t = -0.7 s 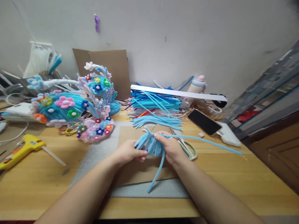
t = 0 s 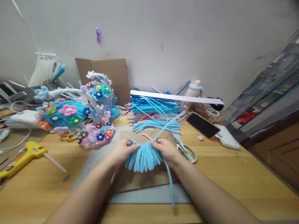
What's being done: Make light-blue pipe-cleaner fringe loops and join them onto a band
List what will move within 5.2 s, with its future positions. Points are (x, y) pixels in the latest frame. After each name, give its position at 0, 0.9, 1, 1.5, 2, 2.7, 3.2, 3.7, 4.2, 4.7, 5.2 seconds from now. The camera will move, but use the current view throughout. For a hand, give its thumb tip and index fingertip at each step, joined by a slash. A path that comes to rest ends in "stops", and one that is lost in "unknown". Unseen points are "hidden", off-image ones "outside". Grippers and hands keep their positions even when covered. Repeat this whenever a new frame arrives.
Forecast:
light-blue pipe-cleaner fringe: (144, 156) (115, 154) (116, 154) (120, 156) (111, 151) (112, 149) (111, 150) (113, 151) stops
light-blue pipe cleaner: hidden hidden hidden hidden hidden (152, 116) (162, 143) (165, 158) (155, 160) (161, 161) (164, 166)
left hand: (142, 146)/(140, 152) (153, 154)/(161, 149) (154, 151)/(160, 152) (161, 169)/(169, 164) (140, 147)/(149, 139) (133, 138)/(140, 140) (139, 133)/(140, 139) (138, 133)/(143, 143) (144, 139)/(140, 139) (146, 141)/(144, 146) (147, 141)/(145, 141)
right hand: (150, 142)/(148, 145) (148, 156)/(144, 150) (147, 153)/(144, 150) (141, 153)/(140, 151) (155, 133)/(153, 134) (158, 117)/(155, 118) (151, 136)/(146, 136) (152, 136)/(152, 140) (149, 138)/(146, 136) (149, 140)/(147, 146) (148, 143)/(145, 145)

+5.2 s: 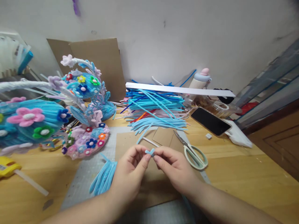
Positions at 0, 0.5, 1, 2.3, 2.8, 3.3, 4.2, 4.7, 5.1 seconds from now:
light-blue pipe-cleaner fringe: (105, 177) (105, 177) (105, 177) (105, 173) (102, 176) (93, 182) (100, 175) stops
light-blue pipe cleaner: (182, 194) (186, 198) (183, 197) (196, 194) (198, 194) (207, 202) (185, 213) (174, 206) (166, 201)
left hand: (153, 154)/(150, 153) (152, 160)/(152, 160) (151, 159)/(152, 156) (150, 170)/(160, 165) (157, 174)/(159, 169) (151, 172)/(154, 167) (145, 180)/(143, 184) (142, 186)/(143, 189) (147, 184)/(143, 189)
right hand: (154, 156)/(150, 158) (155, 155)/(156, 160) (155, 157)/(156, 159) (156, 166)/(160, 165) (156, 171)/(163, 169) (156, 171)/(162, 171) (154, 176)/(157, 180) (151, 193)/(157, 198) (152, 182)/(150, 197)

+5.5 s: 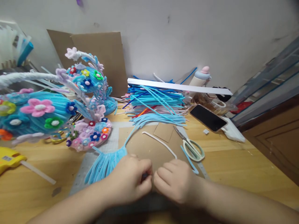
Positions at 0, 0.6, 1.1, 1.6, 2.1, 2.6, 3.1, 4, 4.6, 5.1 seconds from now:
light-blue pipe-cleaner fringe: (104, 165) (103, 166) (104, 165) (100, 165) (100, 166) (97, 168) (96, 168) (97, 170) (94, 171) (84, 171)
light-blue pipe cleaner: (189, 162) (182, 207) (191, 209) (182, 190) (186, 205) (186, 179) (187, 159) (196, 175) (221, 126) (145, 155)
left hand: (147, 177)/(149, 179) (150, 172)/(148, 178) (149, 181)/(149, 183) (144, 175)/(146, 177) (152, 177)/(148, 179) (149, 178)/(150, 180) (147, 176)/(148, 178) (148, 180)/(149, 181) (153, 174)/(153, 175) (130, 137)/(135, 142)
right hand: (158, 185)/(161, 189) (157, 173)/(158, 178) (155, 181)/(161, 187) (156, 177)/(156, 183) (157, 176)/(156, 181) (155, 175)/(159, 181) (157, 181)/(160, 188) (158, 181)/(161, 185) (191, 151)/(180, 144) (163, 159)/(148, 153)

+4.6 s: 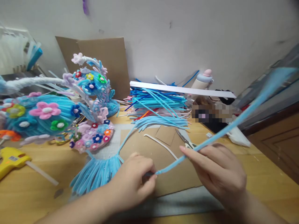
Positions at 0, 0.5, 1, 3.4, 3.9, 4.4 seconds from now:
light-blue pipe-cleaner fringe: (96, 173) (87, 173) (88, 175) (93, 219) (88, 203) (156, 130)
light-blue pipe cleaner: (224, 131) (147, 158) (147, 156) outside hidden hidden
scissors with pale green handles: (189, 144) (189, 144) (194, 151) (210, 152) stops
left hand: (155, 178)/(155, 179) (132, 139)/(137, 145) (137, 143)/(138, 142) unknown
right hand: (194, 155)/(182, 147) (165, 163)/(150, 156) (197, 153)/(192, 148) (147, 174)/(140, 173) (97, 189)/(108, 174) (165, 121)/(166, 126)

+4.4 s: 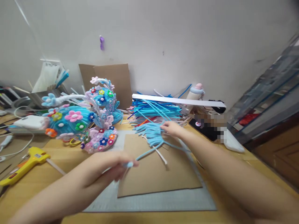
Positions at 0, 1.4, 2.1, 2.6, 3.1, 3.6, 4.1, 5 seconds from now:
light-blue pipe cleaner: hidden (138, 158) (135, 159) (136, 165) (136, 164) (120, 167) (119, 169) (120, 157)
light-blue pipe cleaner: hidden (170, 198) (176, 198) (174, 199) (170, 195) (166, 199) (179, 204) (175, 207)
right hand: (161, 127)/(162, 131) (149, 160)/(148, 168) (149, 162)/(147, 171) (150, 160)/(151, 169) (151, 157)/(150, 164) (151, 158)/(152, 164) (152, 168)/(152, 169) (154, 168)/(156, 169)

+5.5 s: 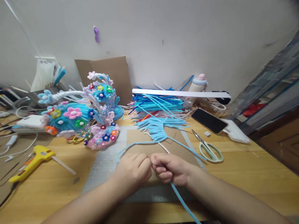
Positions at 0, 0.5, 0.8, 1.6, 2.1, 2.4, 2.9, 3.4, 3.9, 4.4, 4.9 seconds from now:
light-blue pipe cleaner: (180, 199) (161, 175) (164, 178) (173, 188) (173, 186) (175, 189) (188, 159) (181, 177) (172, 198) (174, 158) (176, 212)
left hand: (148, 165)/(147, 170) (146, 164)/(145, 168) (146, 164)/(146, 169) (147, 163)/(143, 170) (145, 167)/(146, 169) (147, 167)/(147, 169) (146, 166)/(146, 171) (147, 167)/(147, 174) (146, 165)/(146, 171) (148, 170)/(149, 175) (150, 170)/(145, 177)
right hand: (153, 165)/(157, 166) (152, 165)/(153, 171) (152, 166)/(155, 167) (154, 166)/(154, 169) (153, 165)/(153, 169) (155, 167)/(155, 169) (153, 172)/(159, 177) (154, 171)/(159, 175) (153, 169)/(154, 172) (156, 174)/(159, 181) (156, 174)/(157, 177)

